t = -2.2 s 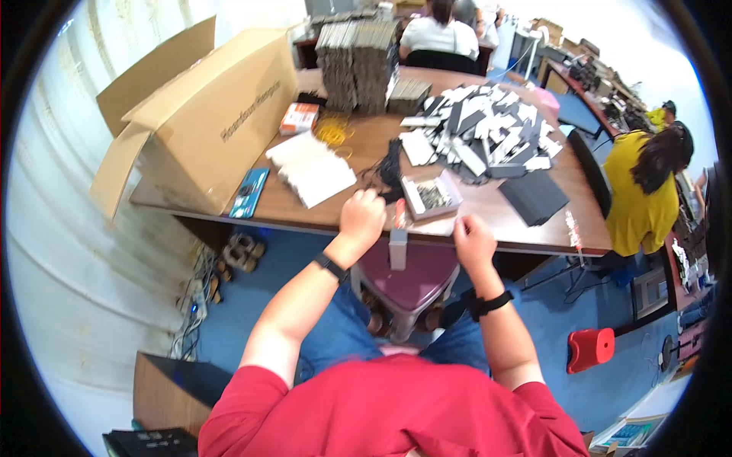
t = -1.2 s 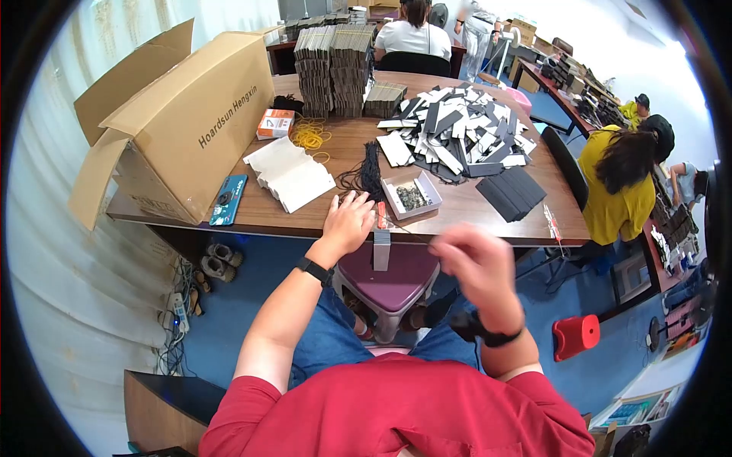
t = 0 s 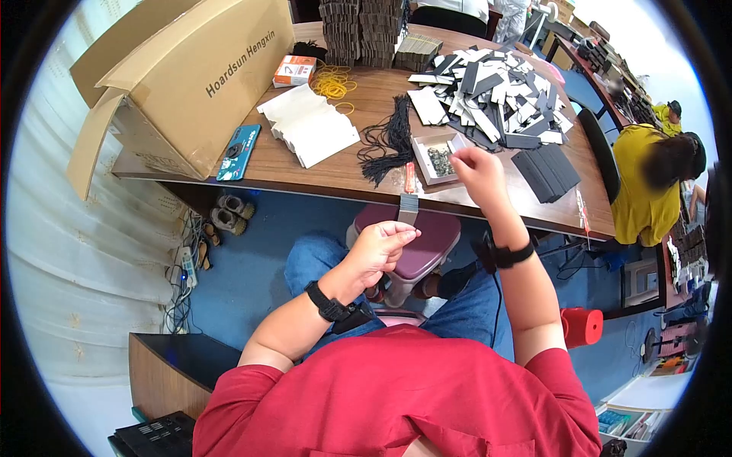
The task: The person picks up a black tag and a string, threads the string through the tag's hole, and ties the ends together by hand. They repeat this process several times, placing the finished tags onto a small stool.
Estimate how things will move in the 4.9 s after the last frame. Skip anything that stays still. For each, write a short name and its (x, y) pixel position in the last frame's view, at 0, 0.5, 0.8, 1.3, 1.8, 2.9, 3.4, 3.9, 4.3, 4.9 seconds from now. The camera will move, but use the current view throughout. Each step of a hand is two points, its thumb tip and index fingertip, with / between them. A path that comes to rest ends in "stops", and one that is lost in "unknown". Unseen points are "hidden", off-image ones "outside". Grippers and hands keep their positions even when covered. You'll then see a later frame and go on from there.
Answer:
thin black string: (419, 232) (418, 231) (422, 236) (421, 230) (417, 226) (421, 233) (421, 237) (419, 238) (388, 258) (369, 247)
small metal safety pin: hidden hidden hidden hidden (438, 220) (429, 228) (423, 234) (420, 238) (396, 265) (395, 248)
left hand: (412, 232)/(416, 235) (412, 233)/(415, 235) (417, 237)/(419, 238) (416, 235)/(419, 230) (412, 231)/(414, 228) (415, 233)/(417, 232) (416, 238)/(421, 235) (411, 238)/(413, 242) (391, 214)/(397, 214) (326, 196)/(327, 200)
right hand: (450, 162)/(450, 161) (432, 162)/(436, 163) (439, 164)/(441, 166) (461, 147)/(462, 146) (443, 223)/(439, 205) (435, 232)/(431, 213) (428, 236)/(424, 220) (421, 245)/(422, 234) (399, 273)/(393, 275) (445, 268)/(439, 268)

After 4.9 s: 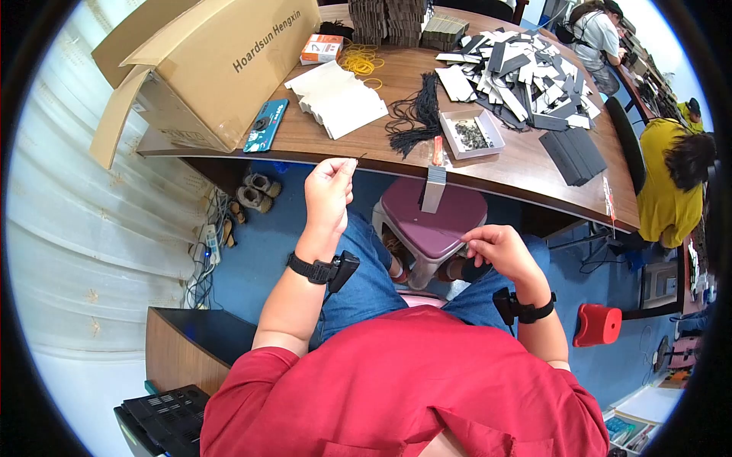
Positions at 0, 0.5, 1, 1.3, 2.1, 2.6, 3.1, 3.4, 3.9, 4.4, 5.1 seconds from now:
thin black string: (395, 216) (408, 224) (409, 213) (405, 218) (434, 219) (443, 217) (446, 221) (446, 221) (443, 226) stops
left hand: (353, 162)/(354, 166) (417, 181)/(421, 185) (369, 170)/(373, 171) (355, 173)/(359, 174) (432, 212)/(432, 215) (439, 218)/(439, 219) (439, 221)/(439, 221) (439, 221)/(441, 222) (439, 220)/(443, 223) (440, 232)/(438, 227) (442, 229)/(443, 224)
right hand: (471, 243)/(465, 242) (410, 246)/(403, 235) (461, 226)/(454, 228) (463, 226)/(460, 227) (440, 223)/(442, 219) (454, 218)/(450, 199) (456, 222)/(454, 213) (456, 221)/(457, 220) (445, 237)/(448, 236) (450, 230)/(452, 227) (452, 223)/(453, 234)

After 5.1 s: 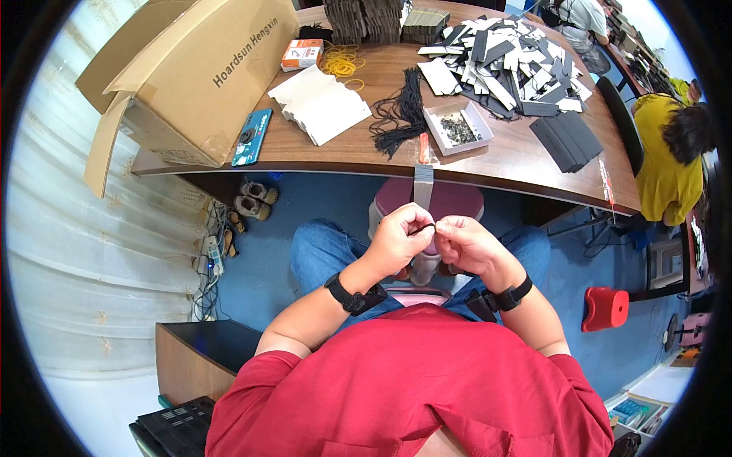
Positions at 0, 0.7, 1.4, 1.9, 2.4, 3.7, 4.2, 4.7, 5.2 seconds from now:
thin black string: (428, 226) (434, 223) (437, 219) (439, 222) (438, 230) (424, 212) (423, 204) (422, 202) (425, 194)
left hand: (431, 229)/(432, 225) (426, 222)/(429, 222) (430, 223)/(434, 219) (430, 223)/(432, 222) (435, 230)/(436, 231) (422, 213)/(425, 215) (414, 189)/(416, 193) (413, 187)/(412, 194) (415, 183)/(407, 189)
right hand: (440, 223)/(442, 234) (439, 226)/(441, 220) (445, 223)/(448, 218) (463, 209)/(449, 207) (444, 234)/(447, 230) (427, 219)/(427, 216) (432, 192)/(433, 197) (432, 189)/(434, 196) (436, 185)/(440, 191)

